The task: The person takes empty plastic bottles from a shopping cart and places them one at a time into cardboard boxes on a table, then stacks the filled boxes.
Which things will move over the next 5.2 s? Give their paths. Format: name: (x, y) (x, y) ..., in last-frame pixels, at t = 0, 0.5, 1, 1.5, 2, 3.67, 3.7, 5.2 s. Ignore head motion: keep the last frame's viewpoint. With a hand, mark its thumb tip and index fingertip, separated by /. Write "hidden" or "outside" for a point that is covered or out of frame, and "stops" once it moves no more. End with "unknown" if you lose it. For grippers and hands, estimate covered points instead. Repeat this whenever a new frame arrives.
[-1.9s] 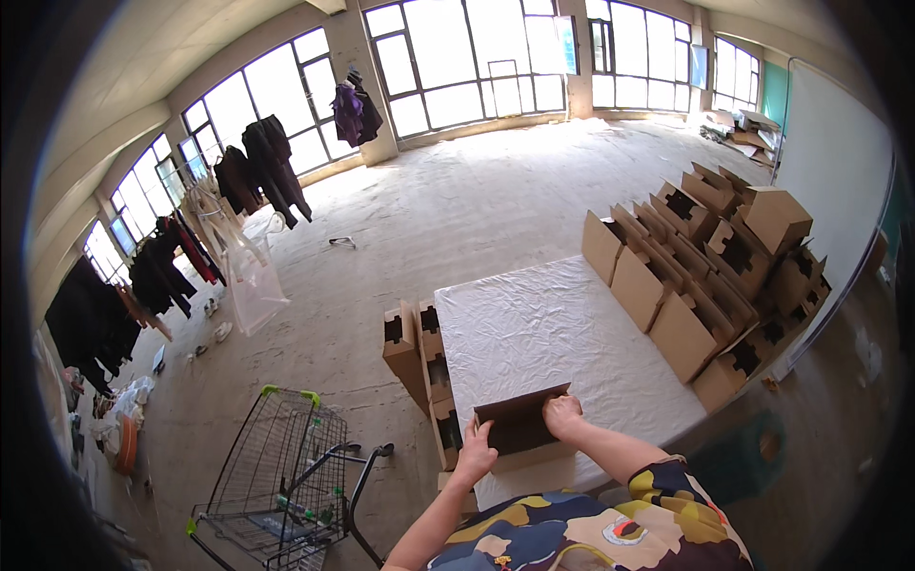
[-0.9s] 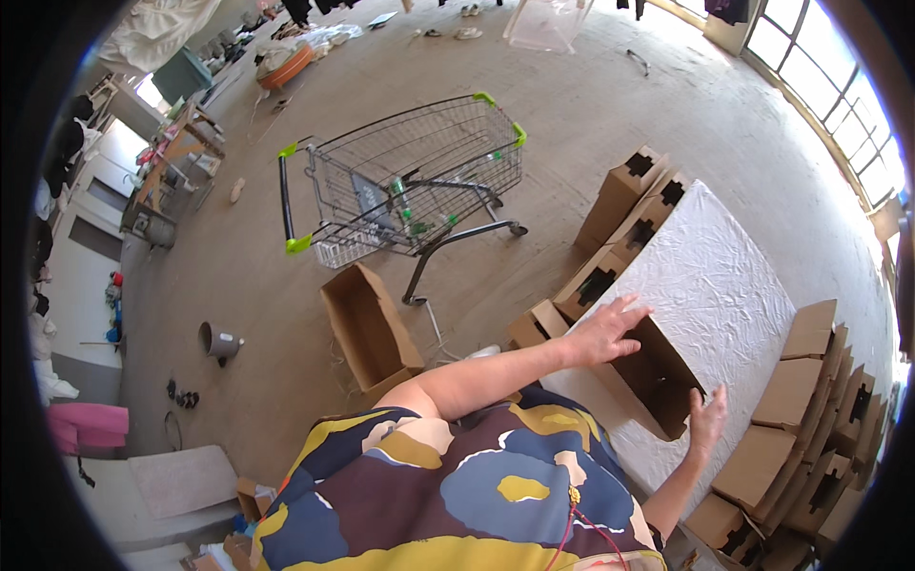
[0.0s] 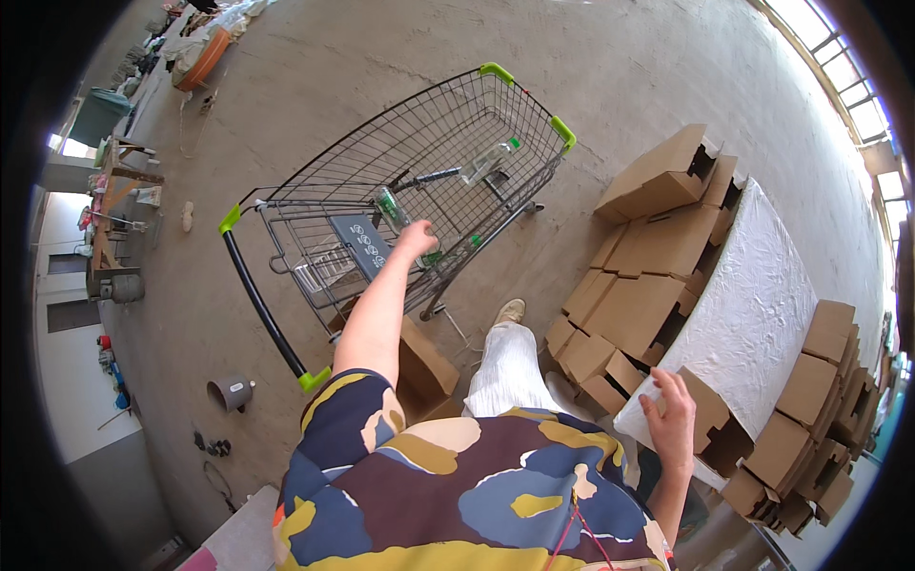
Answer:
clear plastic bottle with green cap: (457, 254) (457, 254) (450, 251) (445, 243) (431, 225) (713, 427) (712, 421) hidden
left hand: (435, 241)/(428, 225) (440, 258)/(445, 233) (439, 259)/(444, 239) (451, 244)/(454, 228) (432, 219)/(426, 196) (710, 444)/(724, 423) (708, 439)/(720, 418) (396, 230)/(386, 224)
right hand: (646, 399)/(657, 373) (610, 390)/(619, 366) (605, 384)/(614, 367) (612, 405)/(622, 389) (612, 394)/(618, 376) (721, 443)/(724, 440) (721, 443)/(724, 440) (732, 467)/(744, 469)

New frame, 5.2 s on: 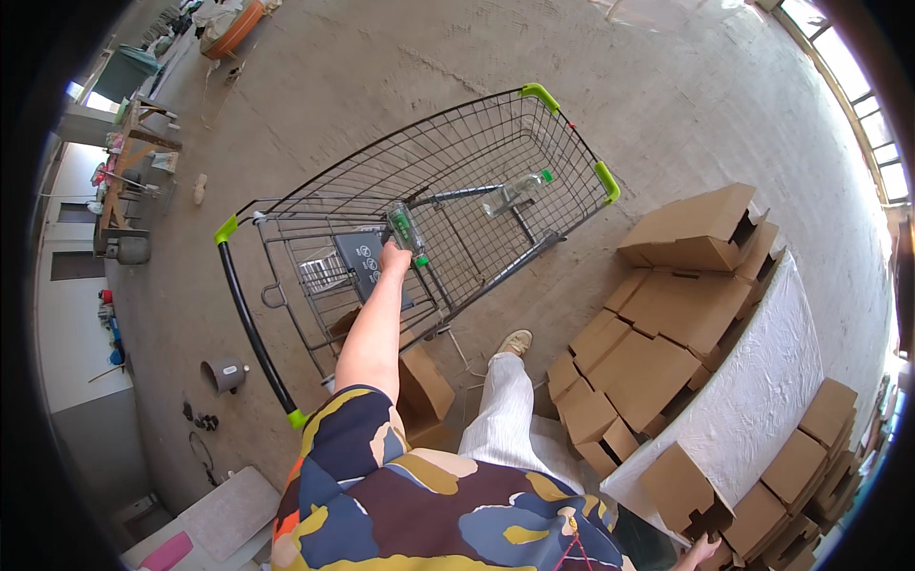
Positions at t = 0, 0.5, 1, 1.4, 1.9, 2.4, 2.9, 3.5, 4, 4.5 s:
brown cardboard box: (686, 492) (690, 506) (681, 515) (673, 507) (677, 488) (685, 483) (686, 485) (688, 483) (693, 475) (692, 473)
clear plastic bottle with green cap: hidden hidden hidden hidden (688, 486) hidden hidden hidden (717, 485) (694, 467)
clear plastic bottle with green cap and label: (406, 233) (400, 235) (404, 233) (404, 233) (575, 258) (700, 517) (694, 505) (686, 507) stops
left hand: (406, 253)/(396, 245) (420, 252)/(392, 248) (428, 234)/(416, 241) (404, 233)/(407, 239) (545, 341)/(560, 279) (692, 535)/(716, 516) (706, 517)/(719, 509) (704, 519)/(706, 517) (709, 505)/(713, 505) (682, 476)/(709, 470)
right hand: (708, 532)/(720, 535) (716, 529)/(720, 535) (705, 538)/(716, 536) (694, 535)/(713, 536) (696, 531)/(713, 525) (692, 528)/(707, 525) (691, 528)/(710, 521) stops

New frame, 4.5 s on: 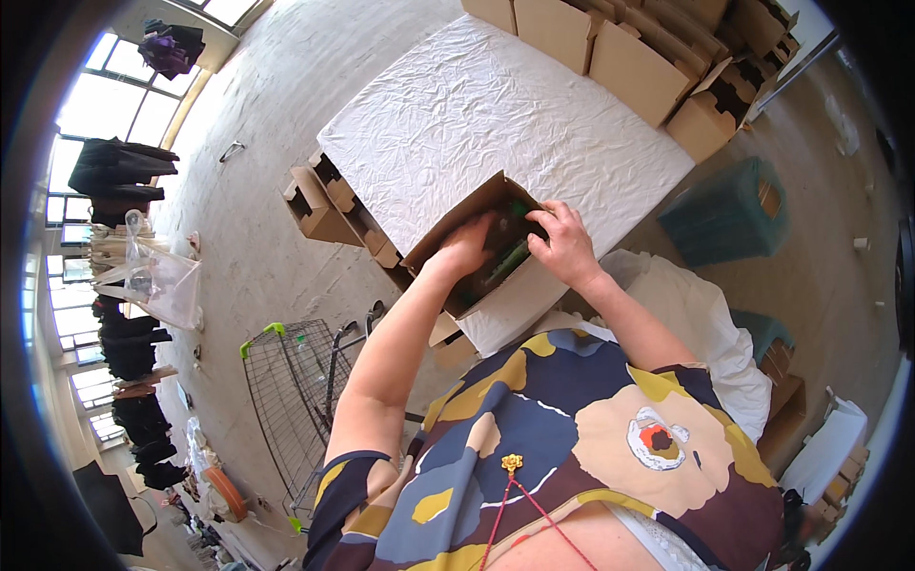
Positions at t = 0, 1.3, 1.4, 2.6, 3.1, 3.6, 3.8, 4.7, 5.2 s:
clear plastic bottle with green cap: (503, 224) hidden hidden (476, 247) hidden hidden hidden hidden hidden
left hand: (486, 256)/(491, 213) (513, 231)/(513, 217) (511, 225)/(510, 217) (478, 301)/(464, 279) (456, 296)/(424, 256) (470, 293)/(460, 273) (464, 287)/(457, 269) (461, 256)/(423, 242) (459, 257)/(431, 248)
right hand: (534, 237)/(535, 216) (534, 237)/(535, 218) (533, 236)/(535, 218) (540, 249)/(535, 204) (531, 229)/(534, 196) (532, 215)/(536, 203) (526, 203)/(531, 197) (536, 197)/(531, 211) (535, 206)/(536, 224)

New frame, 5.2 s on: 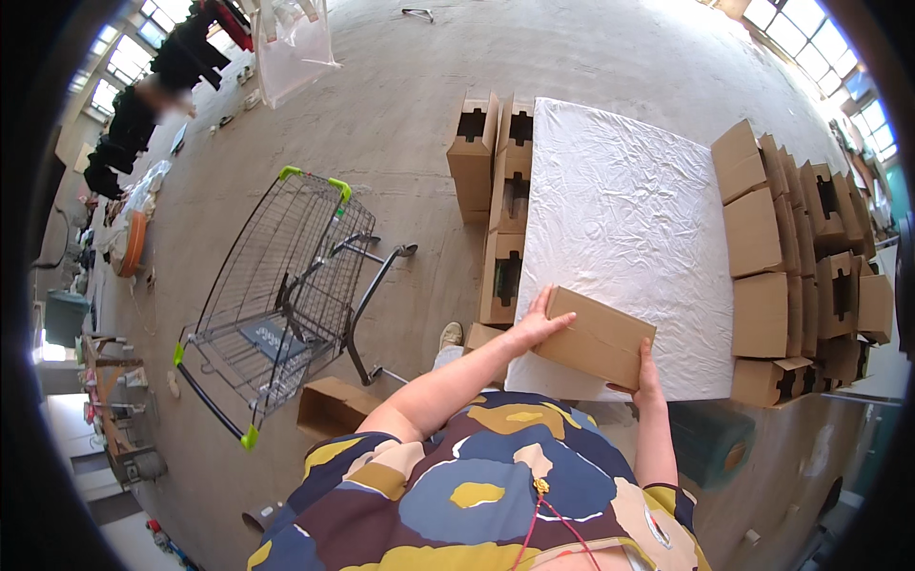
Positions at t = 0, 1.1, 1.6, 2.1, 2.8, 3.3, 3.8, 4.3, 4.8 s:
brown cardboard box: (595, 337) (443, 190) (451, 96) (474, 104) (494, 100) (498, 92) (502, 105) stops
left hand: (574, 318)/(548, 283) (406, 182)/(402, 166) (417, 95)/(422, 100) (446, 101)/(445, 112) (464, 88)/(456, 105) (477, 78)/(467, 66) (479, 106)/(479, 95) (475, 92)/(467, 75) (493, 89)/(513, 77)
right hand: (650, 339)/(627, 343) (511, 184)/(514, 189) (496, 96)/(511, 109) (514, 109)/(519, 119) (539, 110)/(544, 124) (539, 169)/(555, 173) (527, 170)/(540, 172) (512, 127)/(525, 130) (464, 136)/(479, 142)

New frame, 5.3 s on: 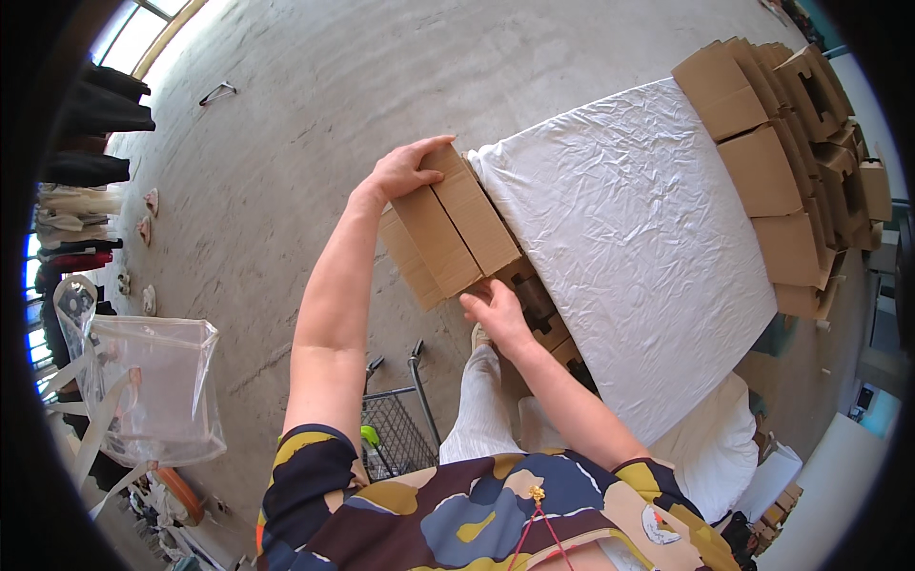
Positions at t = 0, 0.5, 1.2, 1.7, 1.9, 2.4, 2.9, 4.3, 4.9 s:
left hand: (438, 178)/(451, 137) (392, 207)/(396, 199) (379, 252)/(370, 242) (440, 325)/(435, 312) (486, 346)/(486, 337) (602, 442)/(603, 434) (604, 438)/(618, 426) (600, 415)/(592, 401) (608, 425)/(601, 412)
right hand: (463, 295)/(472, 283) (488, 265)/(499, 236) (542, 317)/(548, 284) (549, 429)/(546, 410) (575, 436)/(575, 421) (616, 481)/(615, 477) (595, 499)/(592, 494) (646, 471)/(645, 467) (668, 443)/(665, 439)

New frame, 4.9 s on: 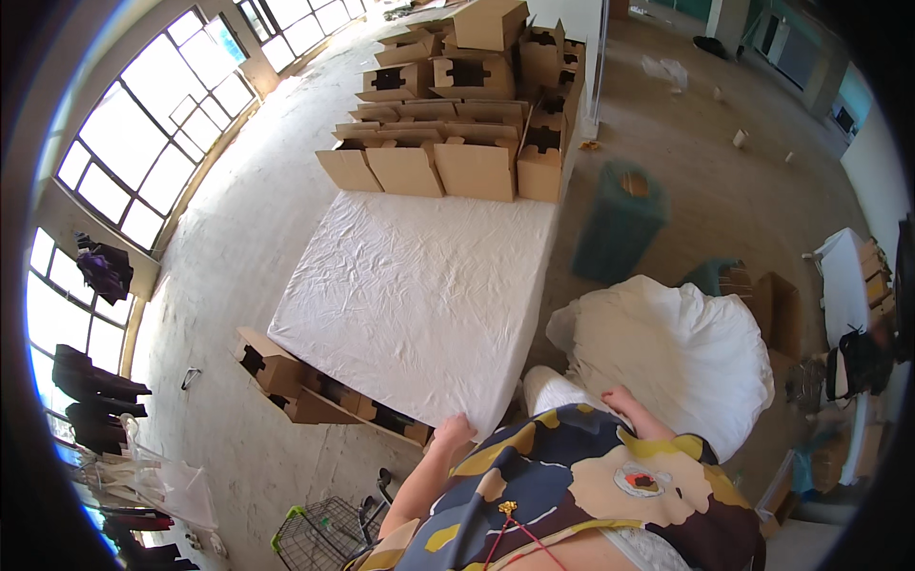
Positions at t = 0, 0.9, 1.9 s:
left hand: (475, 431)/(465, 426) (474, 452)/(461, 451) (513, 308)/(502, 303)
right hand: (601, 400)/(600, 399) (624, 314)/(623, 312) (655, 332)/(656, 325)

